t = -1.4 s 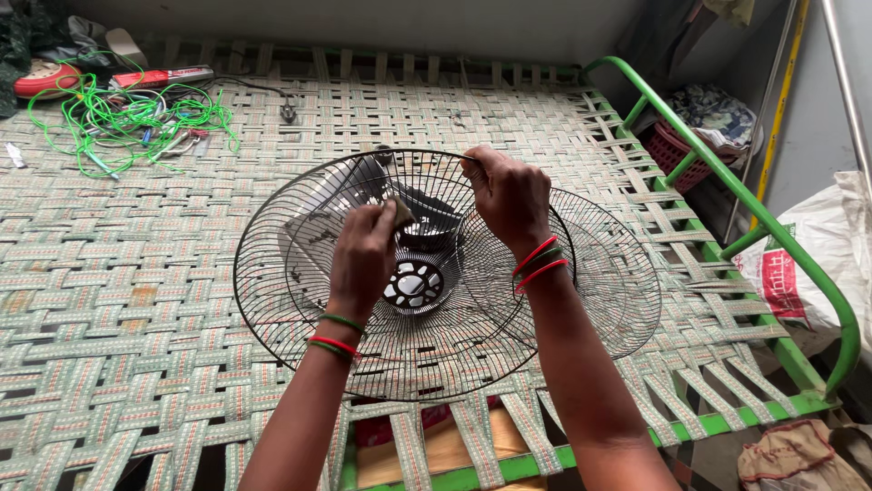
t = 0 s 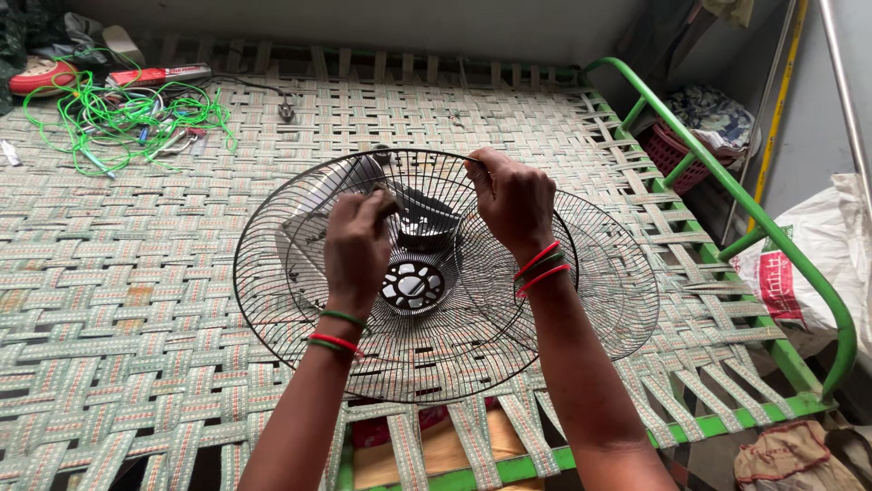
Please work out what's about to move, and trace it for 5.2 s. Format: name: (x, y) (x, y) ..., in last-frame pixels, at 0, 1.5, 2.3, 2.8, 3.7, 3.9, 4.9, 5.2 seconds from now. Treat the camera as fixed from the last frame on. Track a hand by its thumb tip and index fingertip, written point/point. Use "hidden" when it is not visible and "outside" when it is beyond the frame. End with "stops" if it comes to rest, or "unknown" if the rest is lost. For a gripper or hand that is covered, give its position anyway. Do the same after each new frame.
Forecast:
small grey-brown scrubbing pad: (390, 205) (373, 182) (407, 193) (405, 199) (372, 184) (395, 219) (367, 196) (401, 273)
left hand: (385, 211)/(381, 194) (374, 206)/(365, 182) (393, 207)/(395, 188) (391, 205)/(392, 192) (360, 202)/(361, 185) (382, 222)/(387, 210) (355, 214)/(356, 196) (388, 278)/(398, 274)

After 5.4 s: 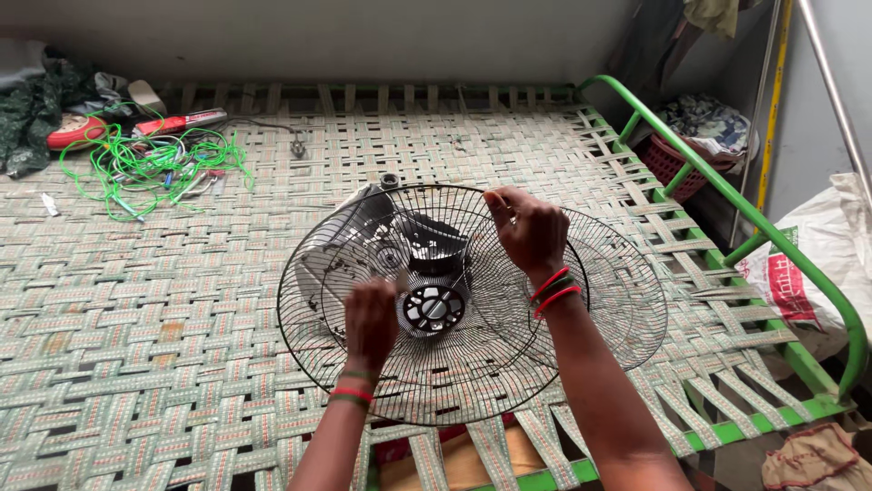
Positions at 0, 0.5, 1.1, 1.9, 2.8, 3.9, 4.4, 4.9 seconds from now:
black wire fan grille with perforated hub: (432, 307) (439, 303) (443, 306) (452, 314) (465, 312) (472, 313) stops
small grey-brown scrubbing pad: (394, 284) (427, 275) (420, 250) (402, 221) (439, 258) (431, 227) (430, 224) (456, 310)
left hand: (387, 293)/(388, 283) (414, 290)/(422, 282) (410, 257)/(413, 252) (396, 225)/(396, 218) (428, 271)/(435, 254) (430, 243)/(433, 235) (423, 245)/(426, 233) (449, 319)/(456, 312)
right hand: (486, 193)/(494, 197) (495, 194)/(502, 199) (506, 200)/(513, 202) (507, 215)/(521, 187) (449, 203)/(458, 203) (475, 198)/(480, 202) (483, 193)/(487, 195) (480, 190)/(485, 194)

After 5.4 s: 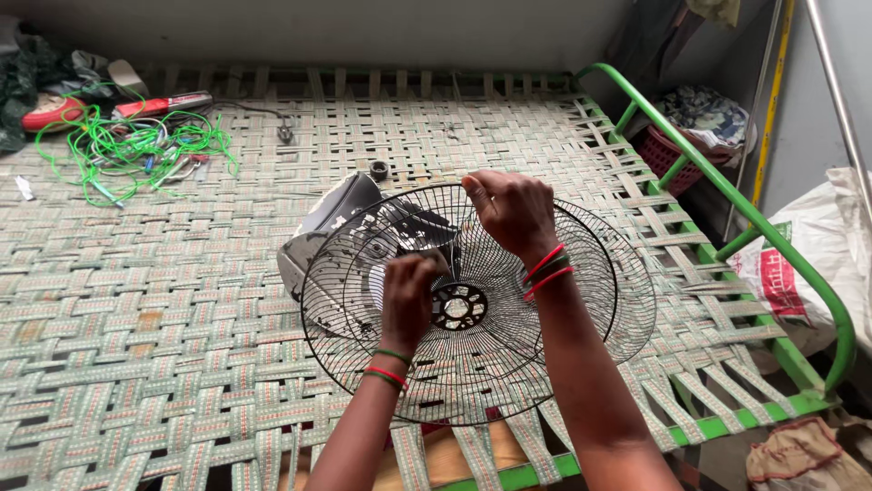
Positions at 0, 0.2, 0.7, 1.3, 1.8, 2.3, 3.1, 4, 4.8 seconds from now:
small grey-brown scrubbing pad: (433, 262) (440, 303) (422, 265) (412, 215) (405, 215) (414, 213) (425, 205) (442, 276) (440, 300)
left hand: (431, 278)/(433, 268) (430, 311)/(437, 304) (420, 283)/(421, 274) (409, 230)/(407, 223) (402, 224)/(399, 213) (411, 224)/(410, 205) (419, 223)/(419, 208) (436, 285)/(445, 278) (431, 309)/(436, 310)
right hand: (464, 177)/(471, 181) (465, 175)/(471, 181) (467, 180)/(474, 184) (483, 181)/(486, 185) (487, 176)/(492, 178) (492, 177)/(496, 183) (487, 178)/(493, 183) stops

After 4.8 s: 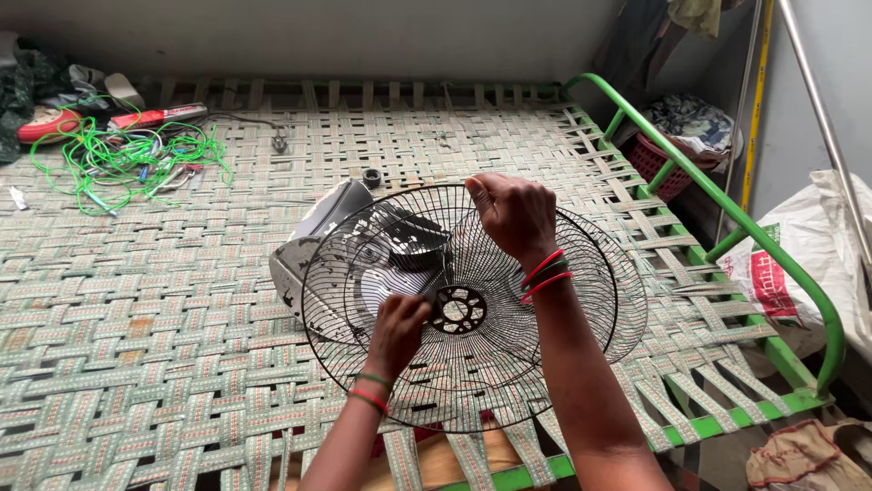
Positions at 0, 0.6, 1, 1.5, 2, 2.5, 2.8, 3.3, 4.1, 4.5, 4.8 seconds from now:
small grey-brown scrubbing pad: (429, 300) (425, 264) (413, 270) (443, 307) (415, 272) (400, 247) (427, 287) (405, 266) (430, 277) (413, 254) (440, 310)
left hand: (421, 309)/(425, 311) (425, 273)/(425, 269) (407, 290)/(410, 282) (426, 315)/(439, 304) (415, 286)/(413, 277) (401, 252)/(395, 249) (409, 290)/(419, 286) (403, 273)/(400, 265) (414, 282)/(422, 270) (410, 262)/(413, 255) (430, 306)/(441, 306)

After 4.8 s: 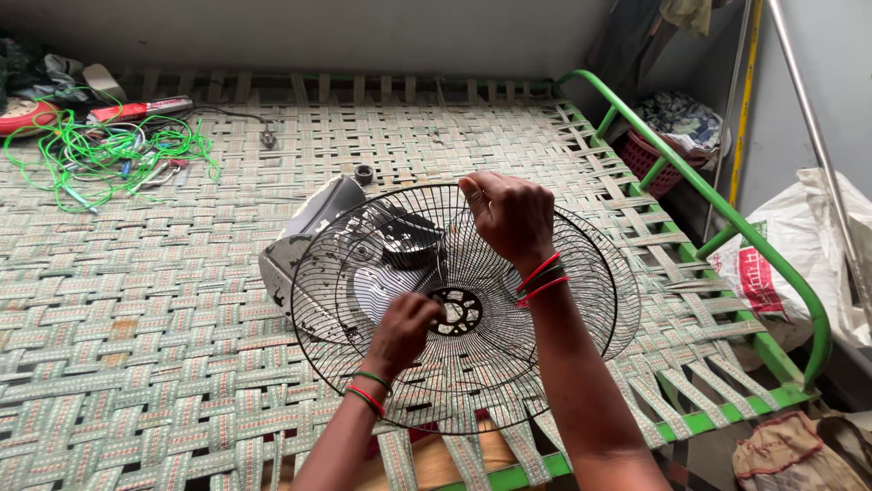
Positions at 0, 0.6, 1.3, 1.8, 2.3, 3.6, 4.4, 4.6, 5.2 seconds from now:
black wire fan grille with perforated hub: (452, 310) (453, 315) (452, 309) (453, 307) (427, 290) (409, 306) stops
small grey-brown scrubbing pad: (437, 310) (424, 286) (410, 275) (436, 305) (355, 187) (410, 244) (418, 206) (411, 222) (410, 202)
left hand: (427, 306)/(438, 306) (420, 289)/(428, 277) (411, 285)/(413, 275) (427, 311)/(431, 298) (345, 192)/(348, 188) (397, 260)/(410, 240) (418, 219)/(421, 200) (412, 231)/(405, 223) (416, 219)/(404, 220)
right hand: (462, 179)/(471, 183) (467, 178)/(475, 182) (466, 175)/(475, 178) (469, 173)/(476, 176) (502, 176)/(502, 176) (438, 189)/(433, 182) (443, 188)/(438, 181) stops

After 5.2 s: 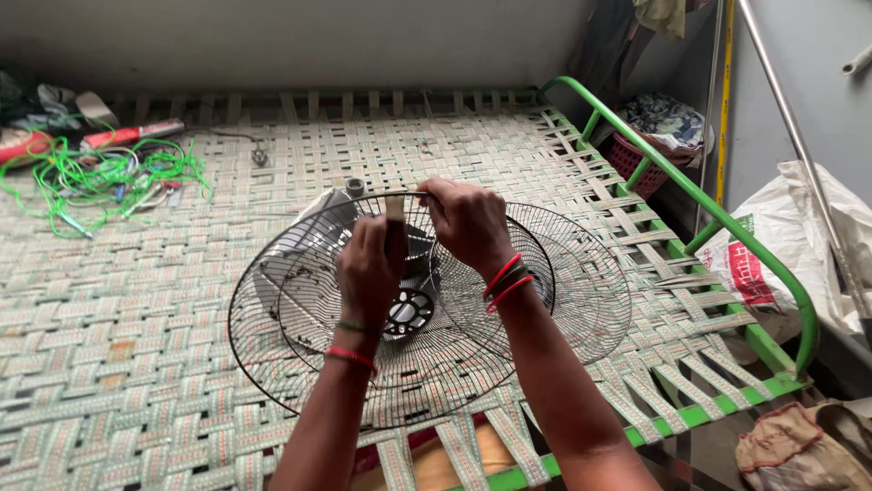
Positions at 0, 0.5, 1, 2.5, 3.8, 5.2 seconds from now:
small grey-brown scrubbing pad: (394, 211) (394, 209) (384, 209) (364, 224) (350, 217) (342, 221)
left hand: (400, 227)/(389, 229) (399, 220)/(388, 223) (389, 217)/(377, 223) (369, 228)/(358, 229) (362, 233)/(350, 236) (351, 223)/(341, 224)

